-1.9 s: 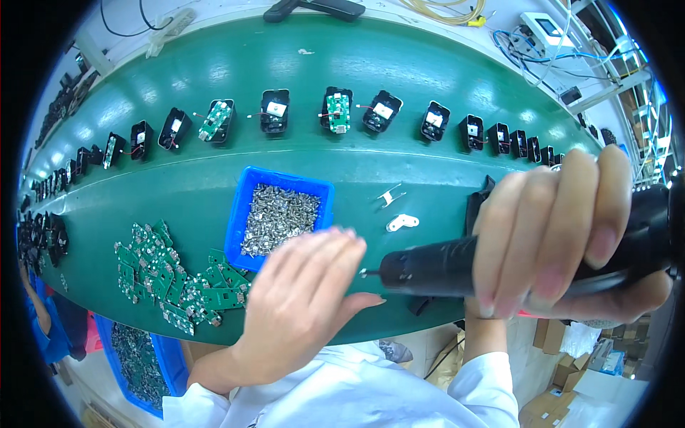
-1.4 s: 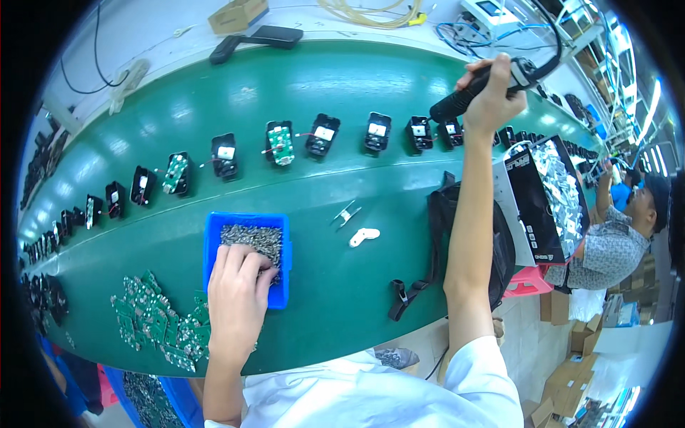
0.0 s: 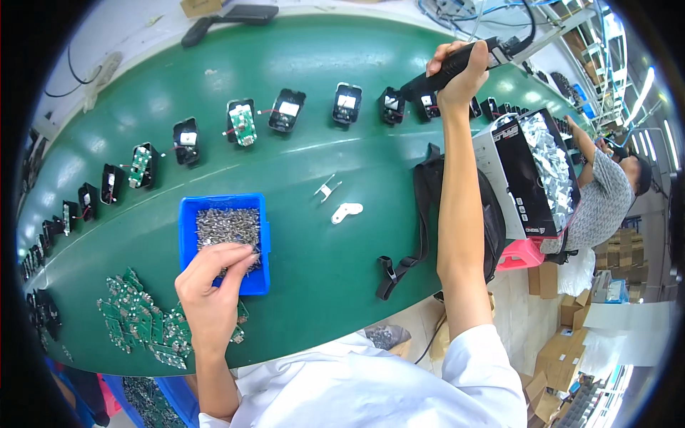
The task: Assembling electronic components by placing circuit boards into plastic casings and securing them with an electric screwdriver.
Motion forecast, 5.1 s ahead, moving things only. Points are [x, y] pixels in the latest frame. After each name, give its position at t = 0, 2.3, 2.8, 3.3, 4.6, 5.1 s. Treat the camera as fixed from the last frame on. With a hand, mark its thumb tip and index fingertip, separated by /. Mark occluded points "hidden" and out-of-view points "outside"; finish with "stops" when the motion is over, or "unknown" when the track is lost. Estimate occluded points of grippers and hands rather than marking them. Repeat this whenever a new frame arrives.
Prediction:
black electric screwdriver: [458, 66] [516, 226] [541, 215] [532, 219] [563, 219] [558, 208]
green circuit board: hidden hidden [143, 291] [178, 183] [331, 107] [328, 110]
small metal screw: [255, 251] [371, 280] [416, 257] [411, 246] [435, 222] [434, 209]
left hand: [249, 263]/[248, 252] [244, 283]/[221, 257] [152, 292]/[150, 276] [157, 193]/[159, 185] [321, 114]/[322, 129] [320, 118]/[308, 119]
right hand: [487, 44]/[453, 47] [649, 202]/[619, 189] [619, 208]/[608, 203] [611, 216]/[599, 207] [643, 233]/[615, 194] [649, 232]/[623, 190]

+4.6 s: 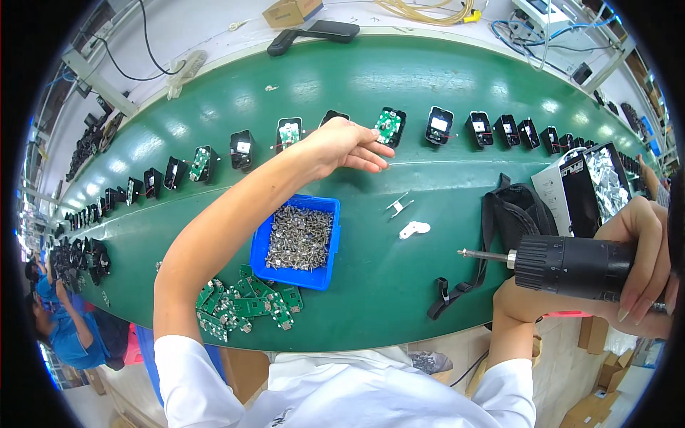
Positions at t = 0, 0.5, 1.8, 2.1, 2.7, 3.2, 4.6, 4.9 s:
black electric screwdriver: [594, 270] [592, 255] [529, 101] [525, 94] [552, 322] [548, 333] [555, 100] [555, 102]
green circuit board: [389, 126] [385, 129] [371, 133] stops
small metal screw: [462, 253] [466, 239] hidden hidden hidden hidden hidden hidden
left hand: [379, 132]/[381, 147] [377, 136]/[368, 135] [313, 264]/[306, 260] [312, 257]/[306, 257] [389, 330]/[380, 313] [414, 358]/[404, 340] [337, 250]/[334, 245] [340, 250]/[338, 240]

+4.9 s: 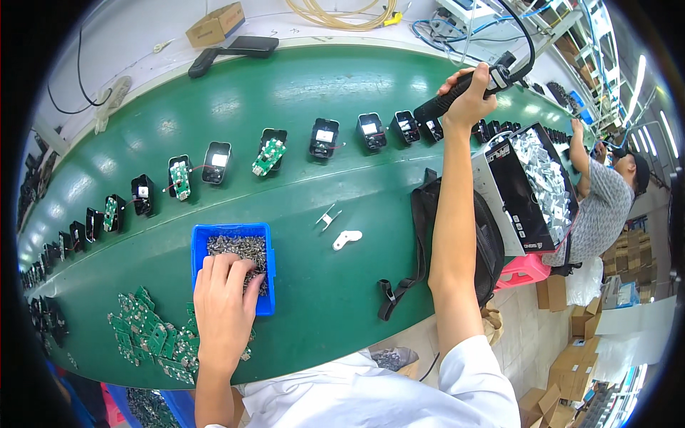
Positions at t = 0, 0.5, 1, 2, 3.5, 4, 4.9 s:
black electric screwdriver: [460, 91] [455, 96] [461, 93] [476, 272] [459, 268] [512, 235] [526, 214]
small metal screw: hidden hidden hidden [330, 309] [353, 323] [394, 276] [410, 232]
left hand: [256, 278]/[251, 269] [258, 280]/[256, 265] [263, 271]/[259, 266] [335, 314]/[333, 305] [342, 317]/[320, 310] [226, 314]/[213, 307] [176, 260]/[166, 244]
right hand: [481, 64]/[463, 74] [479, 70]/[457, 79] [499, 71]/[470, 74] [621, 245]/[599, 238] [586, 200]/[566, 223] [603, 215]/[584, 220] [638, 226]/[609, 201]

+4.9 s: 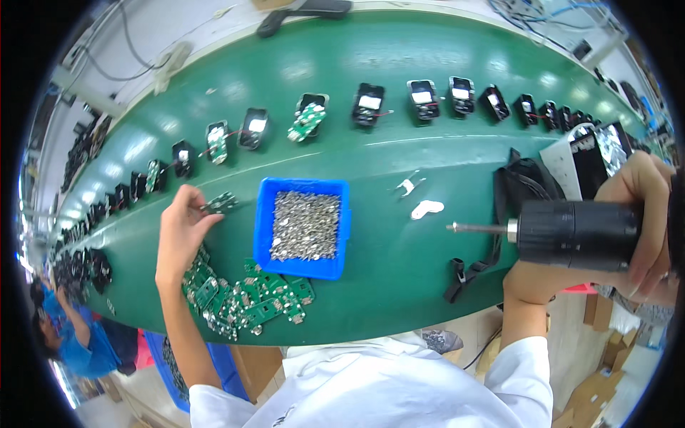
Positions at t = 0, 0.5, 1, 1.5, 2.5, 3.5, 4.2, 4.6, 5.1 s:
black electric screwdriver: [599, 235] [633, 198] [643, 186] [643, 183] [640, 138] [543, 72] [534, 70] [608, 194] [577, 327]
green circuit board: [221, 203] [419, 72] [447, 79] [462, 88] [440, 92] stops
small metal screw: [452, 227] [548, 135] [581, 135] [578, 135] [553, 107] hidden hidden hidden hidden
left hand: [213, 220]/[202, 205] [405, 86]/[402, 80] [431, 78]/[425, 83] [448, 91]/[444, 91] [437, 88]/[426, 85] [305, 245]/[300, 246] [322, 251]/[325, 238] [383, 285]/[381, 273] [434, 346]/[439, 324]

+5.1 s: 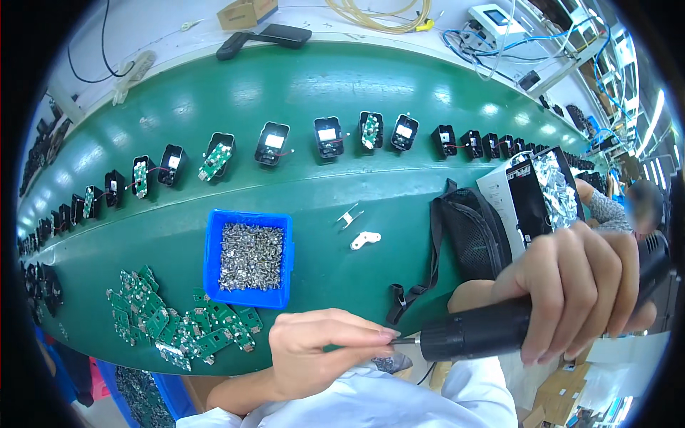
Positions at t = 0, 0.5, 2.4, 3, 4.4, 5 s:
black electric screwdriver: [514, 323] [511, 117] [493, 125] [487, 127] [523, 122] [537, 281]
left hand: [384, 362]/[386, 340] [283, 272]/[280, 263] [286, 267]/[286, 263] [288, 266]/[289, 261] [294, 253]/[291, 246] [381, 324]/[384, 309]
right hand: [643, 325]/[619, 316] [533, 93]/[514, 97] [513, 106]/[493, 108] [512, 108]/[492, 109] [579, 99]/[556, 74] [639, 273]/[627, 277]

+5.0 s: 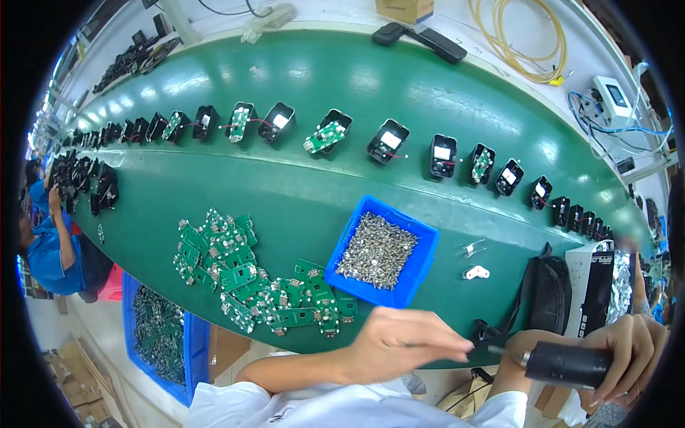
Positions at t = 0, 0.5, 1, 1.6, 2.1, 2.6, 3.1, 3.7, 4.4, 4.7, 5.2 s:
black electric screwdriver: [583, 366] [576, 381] [575, 376] [646, 264] [612, 204] [607, 205] [602, 205] [600, 223] [621, 312] [587, 357] [585, 342]
small metal screw: hidden hidden hidden hidden hidden hidden hidden hidden [433, 274] [475, 330] [478, 334]
left hand: [452, 359]/[466, 347] [461, 382]/[473, 368] [468, 378]/[484, 360] [407, 286]/[421, 266] [396, 270]/[408, 259] unknown

